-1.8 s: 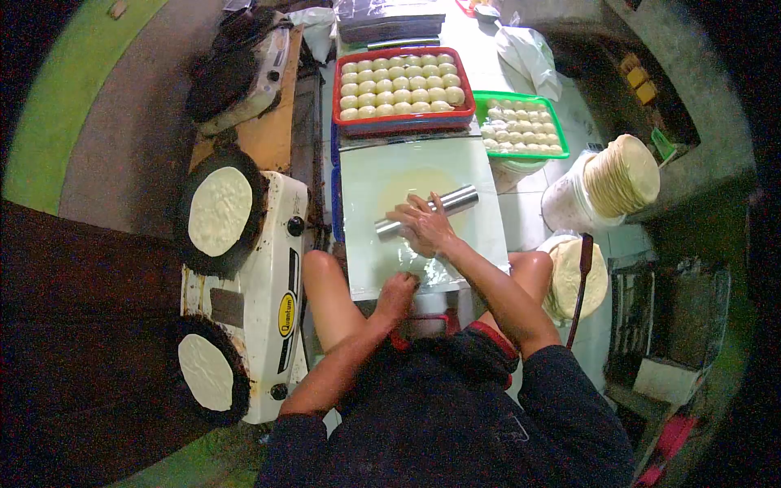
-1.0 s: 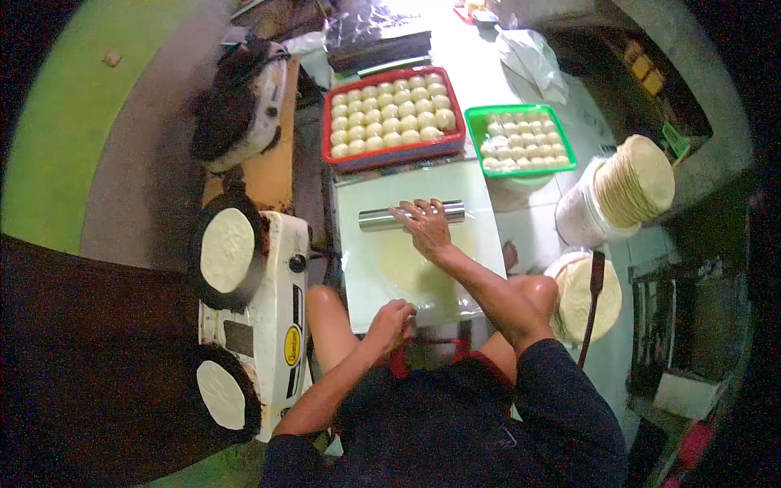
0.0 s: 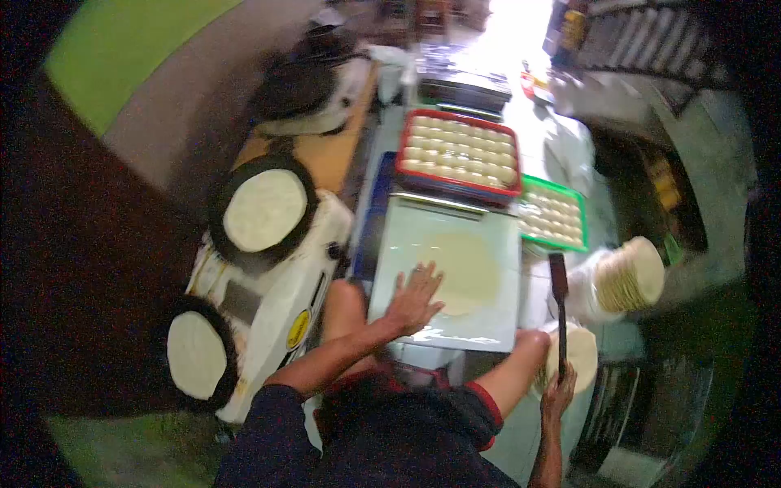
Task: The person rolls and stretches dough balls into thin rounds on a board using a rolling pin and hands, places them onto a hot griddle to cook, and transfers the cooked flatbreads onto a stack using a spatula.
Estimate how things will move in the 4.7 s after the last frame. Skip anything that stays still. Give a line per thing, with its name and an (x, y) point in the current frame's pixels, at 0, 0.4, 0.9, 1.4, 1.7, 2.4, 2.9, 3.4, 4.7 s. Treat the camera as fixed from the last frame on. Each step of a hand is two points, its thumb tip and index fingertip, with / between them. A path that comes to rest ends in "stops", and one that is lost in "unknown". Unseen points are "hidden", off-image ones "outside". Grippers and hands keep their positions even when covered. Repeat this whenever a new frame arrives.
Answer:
long dark wooden spatula: (561, 320) (320, 269) (270, 207) (333, 234) (284, 234) (604, 376) (579, 404) (584, 389) (605, 310)
clear plastic sheet: (449, 273) (449, 273) (449, 273) (449, 273) (449, 273) (449, 273) (449, 273) (449, 273) (482, 178)
thin round flatbread: (265, 210) (265, 210) (237, 205) (238, 221) (239, 220) (612, 328) (586, 362) (569, 361) (569, 361)
left hand: (441, 305)/(439, 273) (369, 308)/(362, 285) (333, 316)/(330, 300) (280, 256)/(269, 242) (270, 247)/(266, 253) (569, 339)/(568, 345) (587, 364)/(571, 368) (553, 368)/(545, 369) (491, 142)/(492, 126)
right hand: (559, 372)/(566, 361) (382, 296)/(368, 285) (295, 213)/(285, 205) (410, 260)/(393, 246) (302, 244)/(294, 232) (588, 410)/(595, 399) (566, 425)/(571, 418) (567, 428)/(565, 429) (486, 244)/(484, 243)

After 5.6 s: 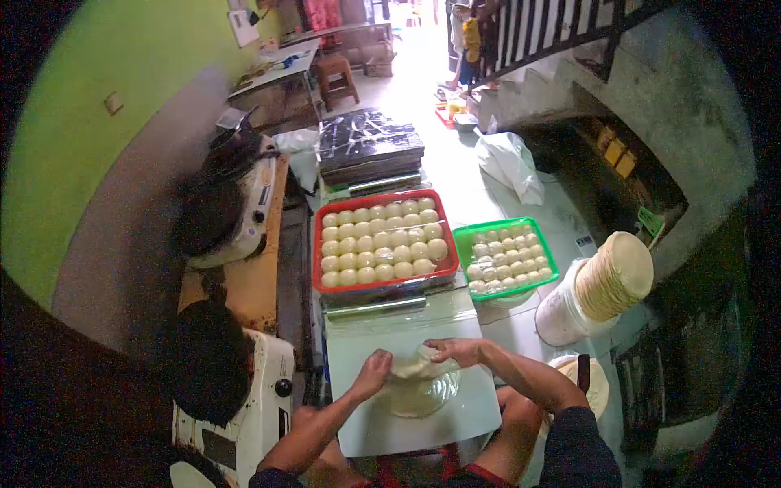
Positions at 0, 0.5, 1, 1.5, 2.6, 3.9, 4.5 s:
clear plastic sheet: (384, 259) (384, 259) (384, 259) (384, 259) (384, 259) (418, 310) (410, 376)
pale dough round: (417, 384) (289, 406) (202, 364) stops
pale dough piece: (437, 249) hidden hidden hidden (436, 249) (392, 390) (402, 378)
left hand: (391, 355)/(390, 359) (246, 391)/(255, 392) (207, 408)/(205, 401) (190, 358)/(180, 346) (353, 382)/(324, 369) (394, 334)/(389, 306) (406, 439)/(410, 432)
right hand: (429, 359)/(418, 345) (274, 385)/(250, 357) (234, 370)/(225, 366) (197, 354)/(187, 337) (427, 257)/(438, 231) (354, 390)/(369, 350) (457, 318)/(458, 295)

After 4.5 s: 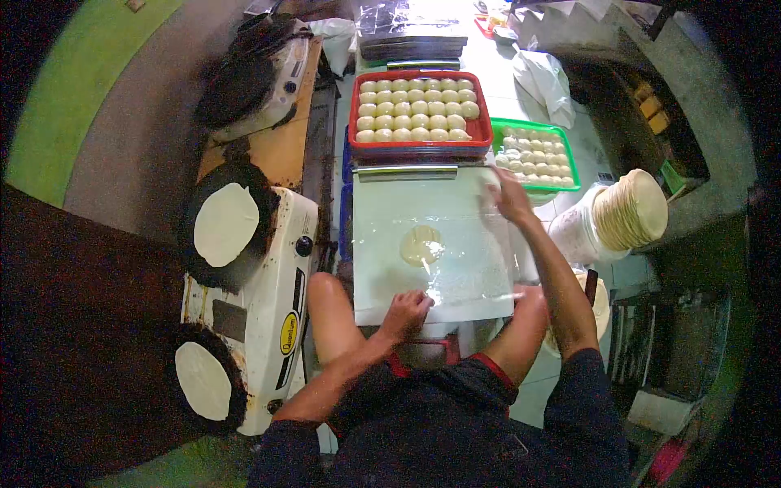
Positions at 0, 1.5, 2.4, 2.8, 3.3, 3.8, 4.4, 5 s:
steel rolling pin: (405, 171) (424, 235) (420, 237) (427, 244) (428, 226) (419, 173) stops
long dark wooden spatula: (591, 290) (591, 290) (591, 290) (591, 290) (591, 290) (591, 290) (530, 279) (215, 420)
left hand: (423, 308)/(428, 301) (413, 320)/(421, 314) (411, 322)/(420, 312) (410, 321)/(417, 313) (411, 324)/(417, 314) (446, 242)/(445, 213) (373, 307)/(349, 280) (303, 395)/(297, 385)
right hand: (488, 187)/(490, 167) (406, 244)/(406, 226) (409, 234)/(411, 194) (404, 268)/(396, 255) (428, 233)/(408, 212) (550, 247)/(572, 227) (545, 331)/(551, 317) (280, 400)/(263, 394)

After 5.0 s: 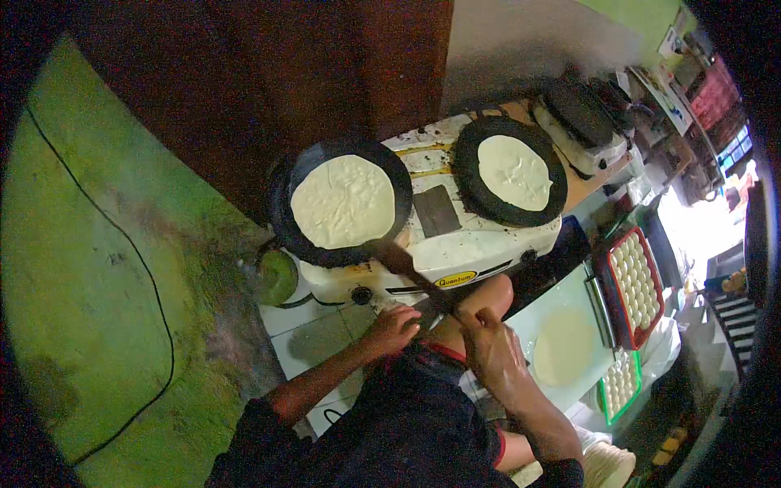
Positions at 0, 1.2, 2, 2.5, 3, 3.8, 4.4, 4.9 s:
long dark wooden spatula: (421, 281) (405, 249) outside outside outside (553, 475) stops
clear plastic sheet: (561, 344) (561, 344) (561, 344) (561, 344) (561, 344) (557, 354) (629, 308) (629, 308)
thin round flatbread: (343, 201) (349, 211) (584, 483) outside (533, 478) stops
left hand: (418, 327)/(418, 314) (382, 265)/(373, 253) (571, 460)/(563, 461) (561, 481)/(551, 476) outside (551, 347)/(560, 338) (600, 325)/(610, 317) (562, 328)/(568, 320)
right hand: (474, 334)/(460, 311) (449, 287)/(436, 266) outside outside outside (578, 442)/(577, 439) (579, 315)/(576, 316) (574, 342)/(575, 332)

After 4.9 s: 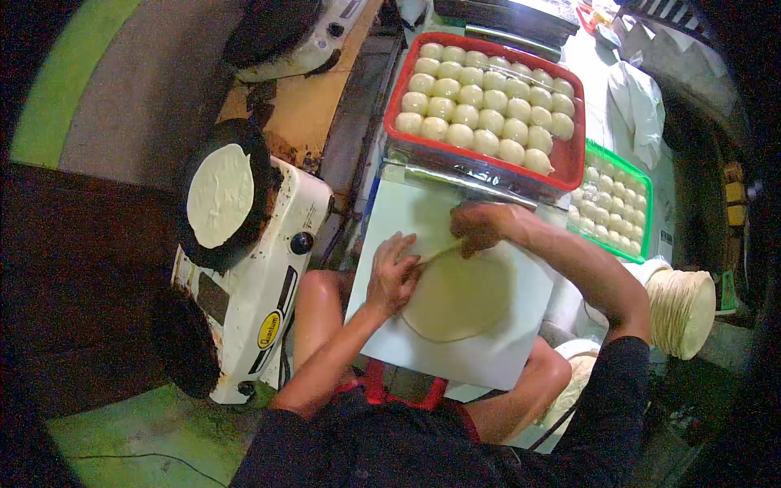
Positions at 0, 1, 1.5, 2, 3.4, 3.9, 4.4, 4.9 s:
clear plastic sheet: (478, 152) (478, 152) (478, 152) (478, 152) (478, 152) (453, 172) (491, 280) (457, 307)
pale dough piece: (458, 290) (202, 368) (179, 346) (172, 353) (181, 345) stops
pale dough piece: (561, 126) hidden hidden hidden (556, 125) (474, 290) (449, 298) (457, 290)
left hand: (419, 268)/(416, 255) (168, 372)/(179, 366) (201, 400)/(197, 385) (188, 388)/(191, 379) (383, 253)/(340, 216) (386, 178)/(386, 179) (390, 266)/(390, 261) (385, 351)/(391, 348)
right hand: (464, 259)/(464, 238) (176, 376)/(156, 357) (207, 366)/(201, 355) (192, 381)/(182, 368) (547, 120)/(569, 113) (469, 303)/(469, 281) (398, 284)/(433, 241) (568, 268)/(570, 249)

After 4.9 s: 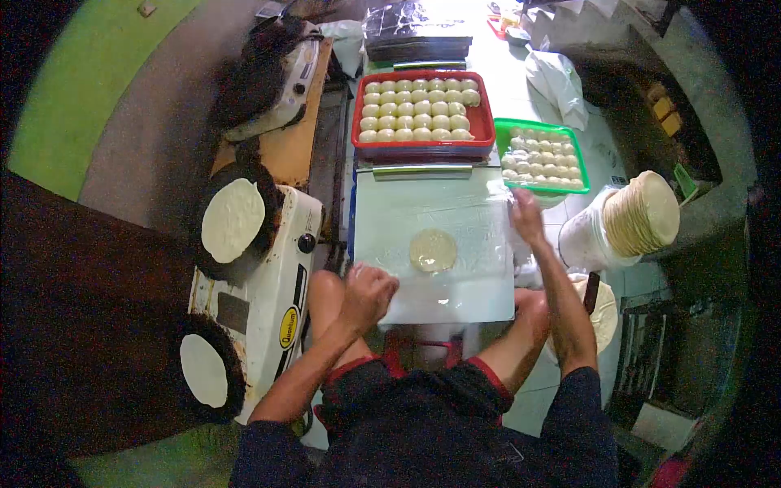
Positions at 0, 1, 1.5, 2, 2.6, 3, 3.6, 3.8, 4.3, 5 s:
steel rolling pin: (421, 170) (431, 260) (437, 236) (436, 236) (434, 246) (444, 237) (423, 173) stops
long dark wooden spatula: (591, 295) (591, 295) (591, 295) (591, 295) (591, 295) (591, 295) (591, 295) (586, 323) (520, 277) (196, 236)
pale dough round: (232, 220) (232, 220) (232, 220) (232, 220) (232, 220) (232, 220) (232, 220) (232, 220) (232, 220) (215, 228)
left hand: (390, 290)/(394, 285) (423, 318)/(430, 311) (422, 320)/(430, 314) (422, 322)/(430, 316) (413, 319)/(420, 311) (415, 322)/(420, 314) (450, 233)/(443, 203) (449, 239)/(445, 209) (404, 298)/(387, 265) (309, 333)/(293, 314)
right hand: (511, 199)/(507, 186) (413, 279)/(404, 254) (419, 251)/(409, 226) (425, 233)/(427, 223) (410, 255)/(395, 225) (432, 266)/(419, 246) (489, 204)/(503, 175) (573, 323)/(602, 314) (536, 337)/(542, 319) (291, 208)/(282, 203)

